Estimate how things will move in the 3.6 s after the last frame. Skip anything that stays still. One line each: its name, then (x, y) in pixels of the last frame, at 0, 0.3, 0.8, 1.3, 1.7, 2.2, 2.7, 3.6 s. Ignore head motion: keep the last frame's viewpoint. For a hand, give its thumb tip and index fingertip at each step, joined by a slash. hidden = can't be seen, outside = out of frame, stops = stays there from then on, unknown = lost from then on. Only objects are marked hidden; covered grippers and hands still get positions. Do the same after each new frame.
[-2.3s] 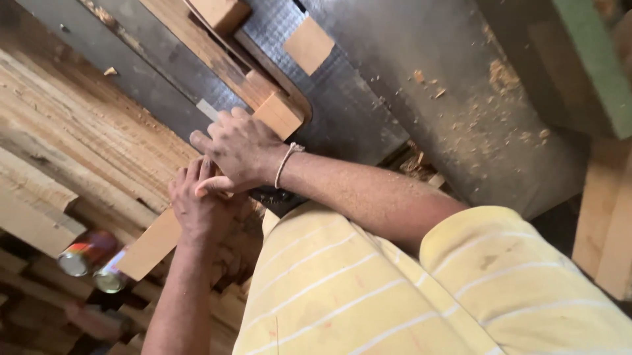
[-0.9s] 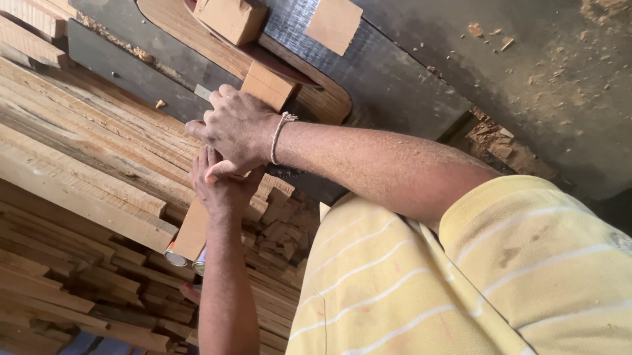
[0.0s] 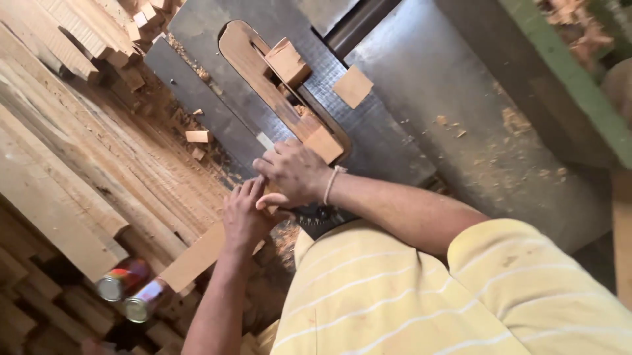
shorter wooden beam: (252, 207) (268, 262) outside (388, 335) (496, 183) (593, 290) (433, 183) outside
black miter gauge: (316, 215) (324, 203) stops
left hand: (289, 214)/(262, 173) (272, 275)/(245, 218) outside/(333, 286) (439, 351)/(439, 273) (533, 214)/(617, 205) (612, 343)/outside (456, 286)/(456, 244) outside
right hand: (256, 209)/(263, 166) (375, 251)/(390, 190) (392, 337)/(372, 291) outside (614, 288)/(618, 230) unknown

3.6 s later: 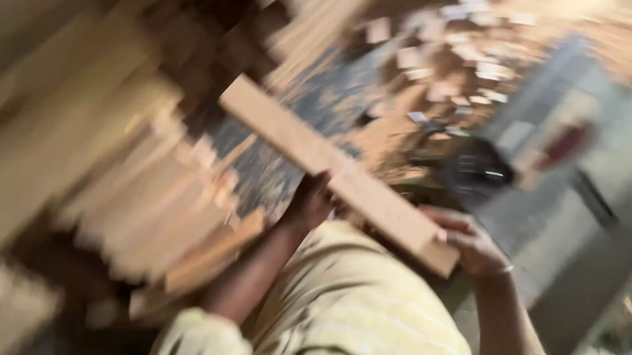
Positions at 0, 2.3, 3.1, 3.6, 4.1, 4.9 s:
shorter wooden beam: (338, 176) outside (553, 339) stops
longer wooden beam: hidden hidden outside (564, 186) (499, 110) (498, 67)
right hand: (444, 239)/(434, 219) outside outside (499, 263)/(541, 277) (525, 165)/(550, 143) (523, 108)/(546, 87)

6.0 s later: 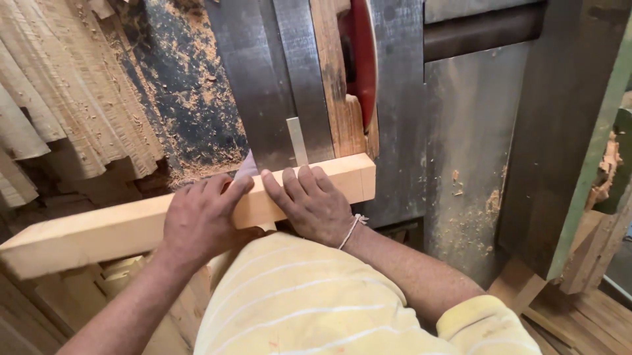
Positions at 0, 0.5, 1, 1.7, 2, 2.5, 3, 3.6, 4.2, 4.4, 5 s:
longer wooden beam: (193, 215) (211, 194) (216, 185) (221, 175) (223, 171) (222, 170) (218, 166) (208, 175) (191, 164) (189, 159) (186, 147)
black miter gauge: hidden hidden hidden hidden hidden hidden hidden (299, 203) (297, 184) (296, 180) (293, 173)
left hand: (264, 236)/(249, 176) (287, 219)/(268, 163) (287, 208)/(269, 159) (281, 204)/(275, 149) (282, 202)/(274, 146) (282, 204)/(270, 148) (279, 200)/(265, 146) (274, 185)/(261, 137) (265, 174)/(250, 121) (262, 168)/(248, 116) (261, 164)/(245, 107)
right hand: (283, 202)/(265, 171) (290, 191)/(288, 156) (292, 184)/(291, 152) (293, 177)/(293, 147) (292, 178)/(293, 145) (289, 177)/(294, 143) (288, 172)/(291, 138) (275, 179)/(286, 133) (274, 166)/(283, 116) (272, 164)/(280, 110) (266, 158)/(276, 101)

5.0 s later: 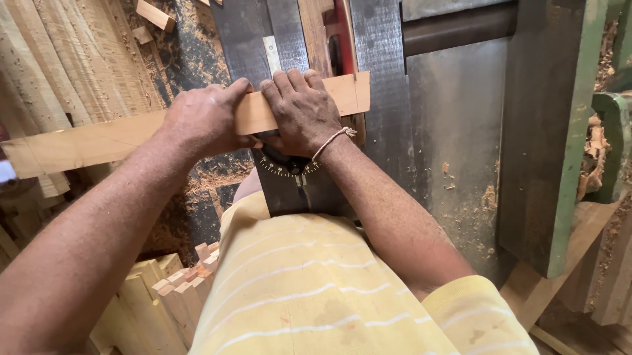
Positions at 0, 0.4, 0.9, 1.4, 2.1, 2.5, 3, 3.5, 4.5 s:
longer wooden beam: (188, 125) (186, 118) (186, 109) (185, 104) (192, 87) (227, 144) (239, 173) (240, 176) (255, 160)
black miter gauge: (286, 160) (285, 155) (283, 151) (282, 147) (272, 135) (277, 179) (278, 210) (278, 210) (276, 205)
left hand: (256, 147)/(243, 96) (252, 141)/(242, 81) (250, 134)/(238, 77) (246, 128)/(233, 74) (242, 119)/(233, 53) (260, 171)/(250, 112) (235, 196)/(215, 146) (253, 194)/(242, 154) (270, 186)/(262, 135)
right hand: (259, 140)/(268, 87) (257, 130)/(266, 78) (259, 124)/(264, 69) (252, 120)/(262, 65) (250, 104)/(259, 47) (273, 149)/(280, 117) (283, 164)/(279, 143) (284, 168)/(283, 156) (283, 154)/(284, 143)

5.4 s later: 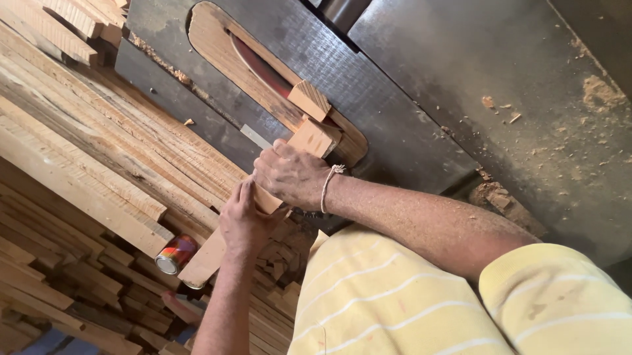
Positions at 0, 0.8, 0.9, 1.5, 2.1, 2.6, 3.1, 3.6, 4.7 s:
longer wooden beam: (257, 202) (238, 186) (235, 183) (215, 173) (286, 218) (266, 204) (241, 181) (223, 169) (296, 228)
black miter gauge: (311, 212) (292, 197) (289, 195) (278, 179) (338, 234) (312, 220) (286, 197) (274, 181) (349, 245)
left hand: (290, 207)/(252, 174) (272, 189)/(233, 155) (270, 189)/(229, 155) (254, 176)/(210, 141) (309, 225)/(278, 200) (291, 212)/(256, 182) (267, 193)/(232, 166) (257, 177)/(217, 152) (292, 234)/(289, 209)
right hand: (273, 181)/(272, 172) (250, 162)/(251, 154) (248, 160)/(250, 152) (232, 146)/(230, 138) (297, 201)/(296, 194) (274, 186)/(273, 178) (249, 160)/(248, 152) (234, 147)/(234, 140) (307, 215)/(306, 205)

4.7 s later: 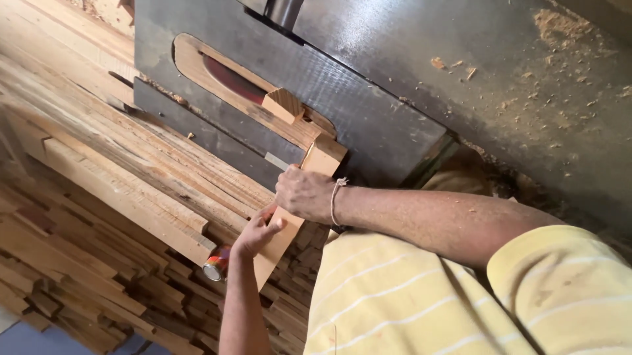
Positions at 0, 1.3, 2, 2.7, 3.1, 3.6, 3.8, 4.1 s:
longer wooden beam: (288, 217) (269, 203) (269, 202) (269, 202) (264, 199) (251, 190) (244, 183) (234, 177)
black miter gauge: (336, 228) (307, 214) (307, 213) (308, 213) (303, 210) (291, 200) (284, 192) (274, 184)
left hand: (286, 224)/(289, 203) (297, 208)/(262, 182) (297, 208)/(264, 184) (298, 210)/(262, 183) (294, 209)/(261, 183) (282, 196)/(246, 170) (275, 190)/(241, 167) (265, 184)/(229, 160)
right hand: (291, 202)/(290, 193) (272, 186)/(272, 177) (272, 186)/(271, 176) (271, 184)/(272, 176) (267, 181)/(268, 174) (254, 170)/(255, 163) (245, 164)/(246, 157) (235, 154)/(237, 148)

